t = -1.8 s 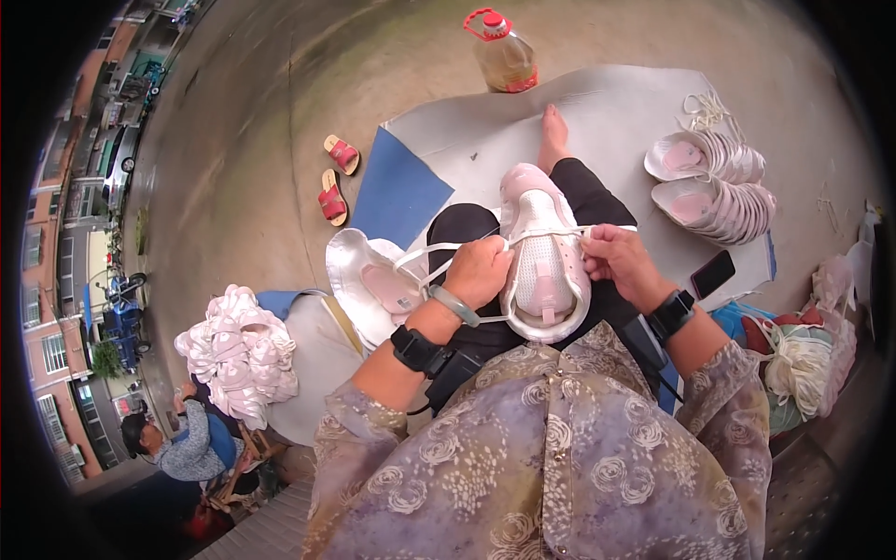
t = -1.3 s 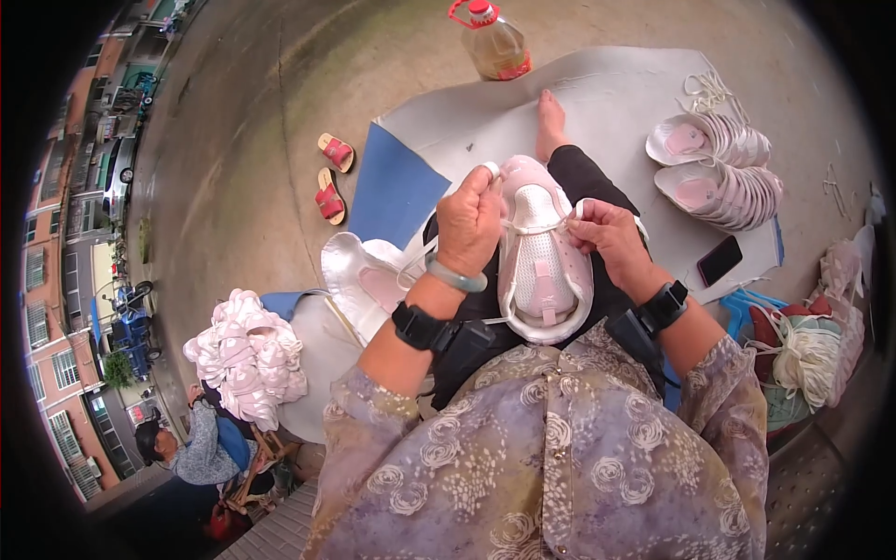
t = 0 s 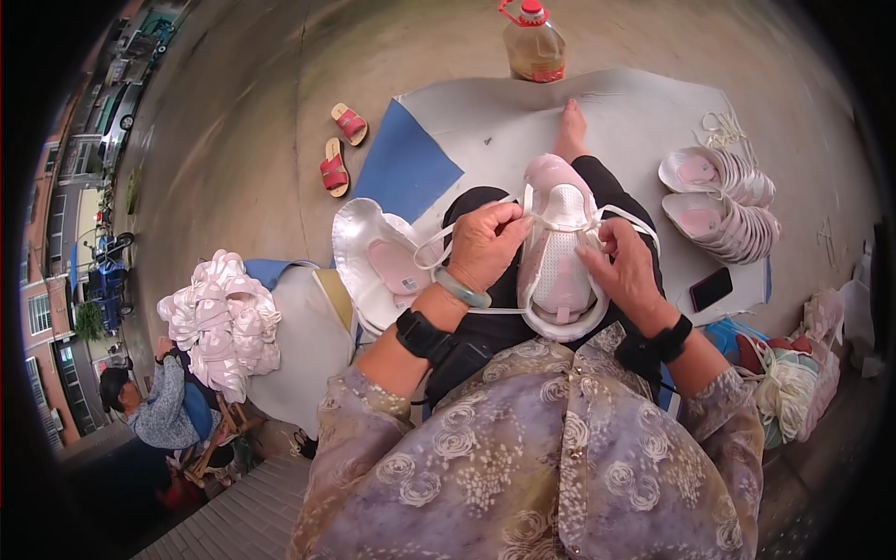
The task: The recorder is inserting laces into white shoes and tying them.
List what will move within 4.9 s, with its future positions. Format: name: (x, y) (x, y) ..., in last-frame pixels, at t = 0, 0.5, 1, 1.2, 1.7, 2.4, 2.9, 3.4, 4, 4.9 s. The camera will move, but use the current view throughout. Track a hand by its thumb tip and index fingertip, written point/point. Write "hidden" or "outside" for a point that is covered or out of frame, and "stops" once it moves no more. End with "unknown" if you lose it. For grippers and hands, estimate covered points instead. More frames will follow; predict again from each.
white and pink shoe upper: (561, 249) (562, 248) (563, 249) (565, 247) (565, 248) (564, 241) (563, 237) (563, 229) (561, 232) (561, 250)
white shoelace: (554, 227) (556, 233) (557, 235) (565, 230) (568, 231) (528, 217) (507, 211) (506, 208) (503, 215) (586, 248)
left hand: (526, 222)/(527, 221) (535, 217)/(528, 215) (538, 218)/(531, 211) (548, 216)/(538, 201) (560, 256)/(540, 202) (550, 242)/(542, 233) (546, 248)/(537, 234) (546, 245)/(543, 231) (540, 255)/(540, 241) (550, 240)/(544, 215)
right hand: (584, 252)/(600, 240) (581, 279)/(599, 256) (581, 281)/(598, 257) (579, 279)/(594, 252) (592, 255)/(599, 240) (565, 260)/(557, 239) (557, 246)/(564, 234) (554, 237)/(564, 230) (550, 243)/(561, 240) (687, 346)/(695, 344)

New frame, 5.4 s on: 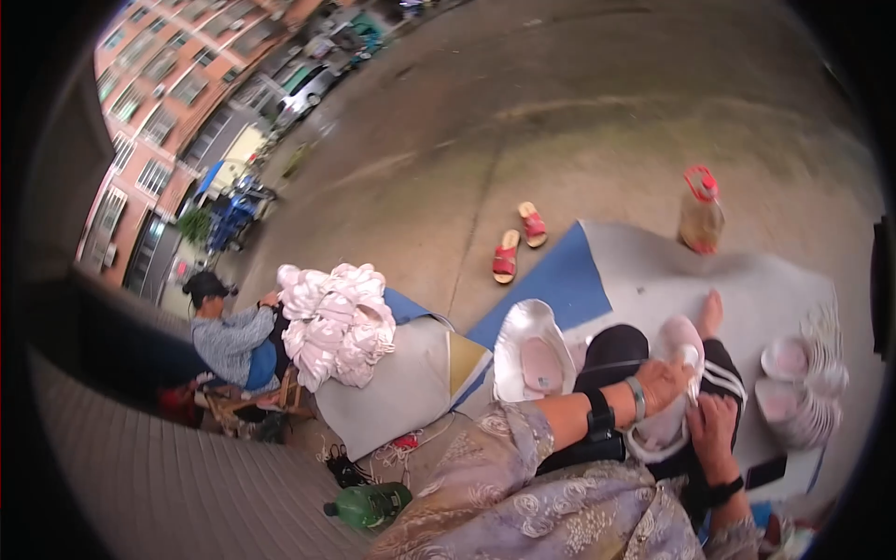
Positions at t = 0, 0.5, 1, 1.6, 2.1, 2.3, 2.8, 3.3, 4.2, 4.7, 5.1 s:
white shoelace: (696, 392) (687, 379) (671, 390) (691, 363) (705, 366) (703, 374) (722, 371) (721, 368) (667, 378) (673, 382) (677, 384)
left hand: (677, 379)/(682, 373) (677, 365)/(686, 350) (659, 354)/(659, 349) (667, 377)/(664, 338) (672, 385)/(670, 330) (675, 389)/(672, 335) (667, 384)/(661, 382) (670, 386)/(661, 382) (440, 353)/(444, 371) (430, 334)/(437, 359) (434, 340)/(445, 364)
right hand: (693, 412)/(699, 403) (699, 435)/(702, 435) (726, 509)/(730, 514) (658, 411)/(682, 367) (675, 403)/(689, 385) (676, 403)/(683, 393) (670, 400)/(672, 394) (672, 396)/(674, 389) (685, 397)/(688, 394) (702, 357)/(704, 364) (719, 365)/(715, 360)

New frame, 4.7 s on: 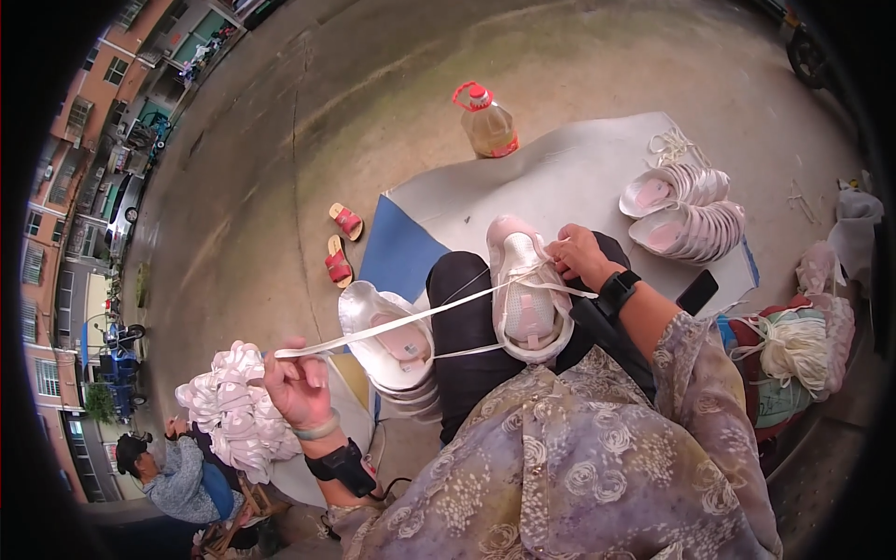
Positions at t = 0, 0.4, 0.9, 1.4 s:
right hand: (548, 241)/(557, 246) (569, 238)/(564, 236) (557, 255)/(555, 254) (552, 265)/(553, 268)

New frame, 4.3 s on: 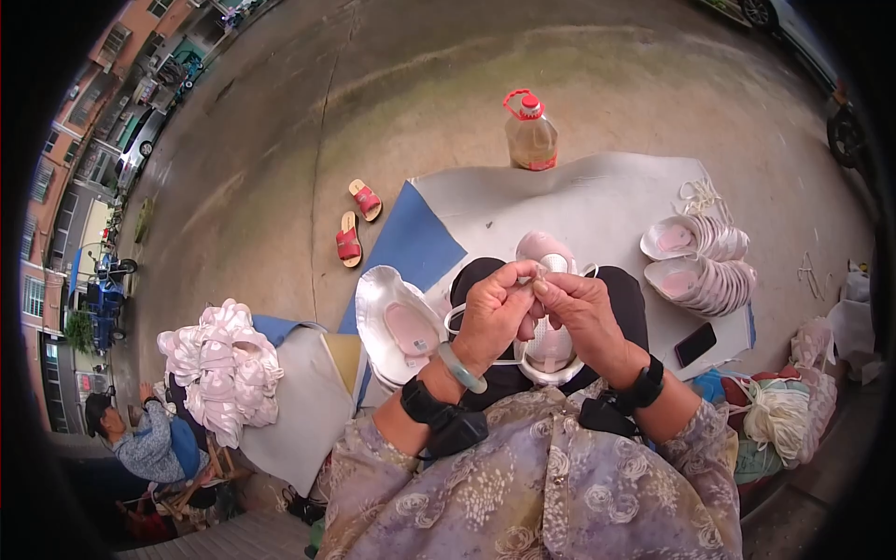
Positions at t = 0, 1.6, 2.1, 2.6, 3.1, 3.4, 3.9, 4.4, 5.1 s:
white shoelace: (539, 277) (588, 361) (558, 300) stops
left hand: (531, 285)/(541, 273) (580, 368)/(577, 379) (572, 385)/(570, 389) (546, 371)/(556, 361) (552, 380)/(564, 372) (569, 387)/(567, 385) (613, 387)/(612, 379) (516, 351)/(501, 344) (521, 327)/(529, 298)
right hand: (541, 284)/(528, 298) (812, 91)/(796, 76) (581, 332)/(596, 315) (588, 319)/(595, 320) (586, 327)/(594, 327) (592, 331)/(593, 323) (573, 338)/(561, 313) (674, 321)/(678, 321) (596, 313)/(587, 296)

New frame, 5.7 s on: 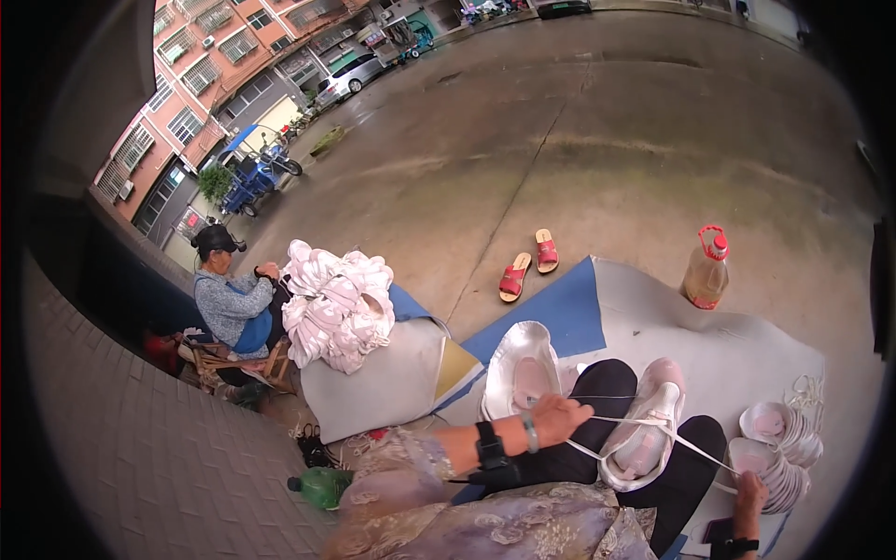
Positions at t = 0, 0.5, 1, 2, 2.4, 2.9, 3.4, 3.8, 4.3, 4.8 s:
left hand: (575, 419)/(579, 416) (416, 312)/(415, 315) (559, 416)/(547, 426) (631, 414)/(625, 424) (629, 415)/(628, 417) (649, 437)/(650, 431) (654, 437)/(655, 431) (638, 413)/(636, 413) (634, 407)/(626, 410) (637, 410)/(629, 410)

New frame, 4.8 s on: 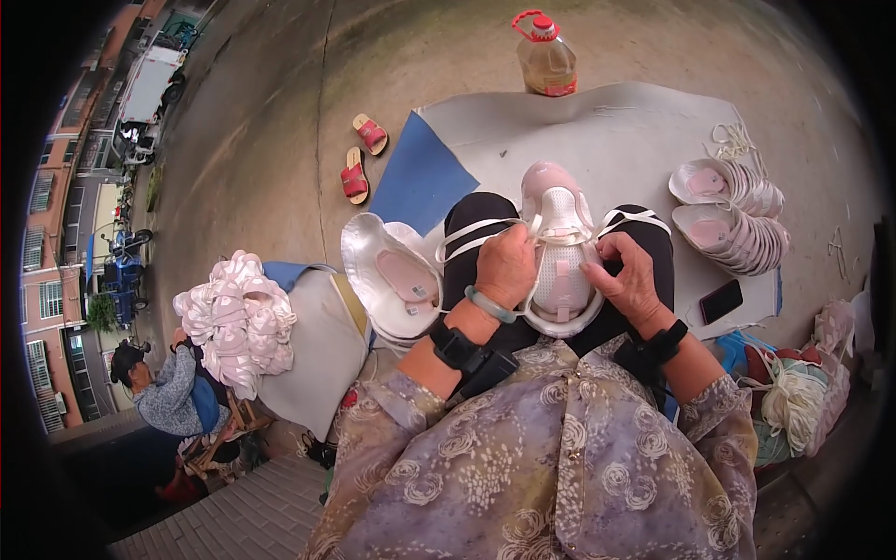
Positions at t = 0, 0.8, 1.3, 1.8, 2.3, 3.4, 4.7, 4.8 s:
white shoelace: (560, 237) (565, 236) (533, 231) (562, 243) (560, 243) (559, 240) (567, 242) (569, 241)
left hand: (533, 238)/(523, 243) (553, 260)/(535, 233) (540, 261)/(539, 241) (535, 259)/(537, 241) (523, 237)/(527, 215) (534, 202)/(527, 236) (536, 251)/(538, 239) (540, 252)/(541, 242)
right hand: (587, 268)/(606, 254) (589, 260)/(602, 250) (549, 256)/(555, 253) (710, 313)/(714, 317) (678, 297)/(679, 286) (624, 276)/(630, 274) (578, 286)/(595, 248) (579, 283)/(594, 245)

